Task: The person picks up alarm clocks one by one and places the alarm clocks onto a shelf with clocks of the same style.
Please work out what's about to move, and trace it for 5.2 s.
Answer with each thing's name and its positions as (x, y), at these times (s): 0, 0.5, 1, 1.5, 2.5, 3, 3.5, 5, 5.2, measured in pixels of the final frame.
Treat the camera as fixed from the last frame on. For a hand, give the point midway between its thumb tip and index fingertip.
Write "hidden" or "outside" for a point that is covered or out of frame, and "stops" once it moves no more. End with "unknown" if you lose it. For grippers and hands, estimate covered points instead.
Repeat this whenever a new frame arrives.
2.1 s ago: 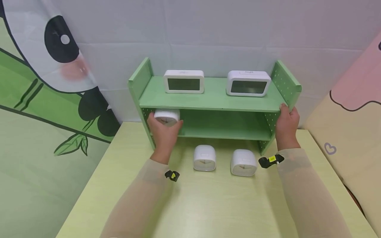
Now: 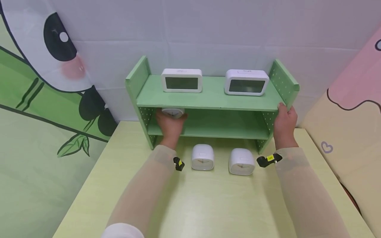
left hand: (169, 110) (164, 114) (153, 118) (132, 105) (134, 90) (137, 90) stops
right hand: (274, 101) (274, 101) (274, 101) (277, 100) (250, 146) (246, 155) (239, 160) stops

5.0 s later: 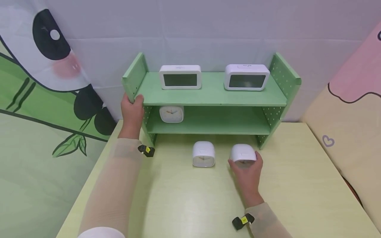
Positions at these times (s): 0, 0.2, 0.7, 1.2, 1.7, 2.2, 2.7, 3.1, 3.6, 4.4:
white square analog alarm clock: (243, 156) (244, 156) (248, 151) (254, 141) (254, 131) (250, 121) (250, 115) stops
right hand: (237, 155) (238, 155) (242, 151) (249, 140) (249, 129) (246, 118) (244, 110) (243, 108) (243, 108) (248, 111)

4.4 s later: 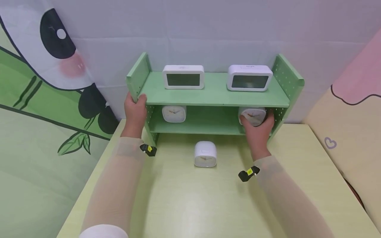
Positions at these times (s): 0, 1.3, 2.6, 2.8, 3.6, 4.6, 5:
white square analog alarm clock: (205, 154) (205, 154) (205, 153) (205, 153) (207, 149) (215, 132) (216, 124)
right hand: (250, 112) (211, 149) (199, 152) (199, 152) (201, 148) (209, 130) (210, 122)

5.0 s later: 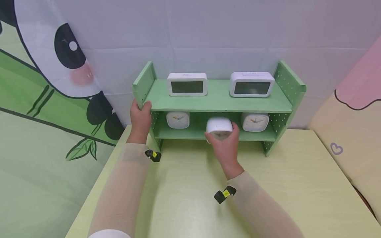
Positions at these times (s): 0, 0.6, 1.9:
white square analog alarm clock: (219, 129) (215, 122) (214, 119)
right hand: (213, 127) (208, 120) (208, 115)

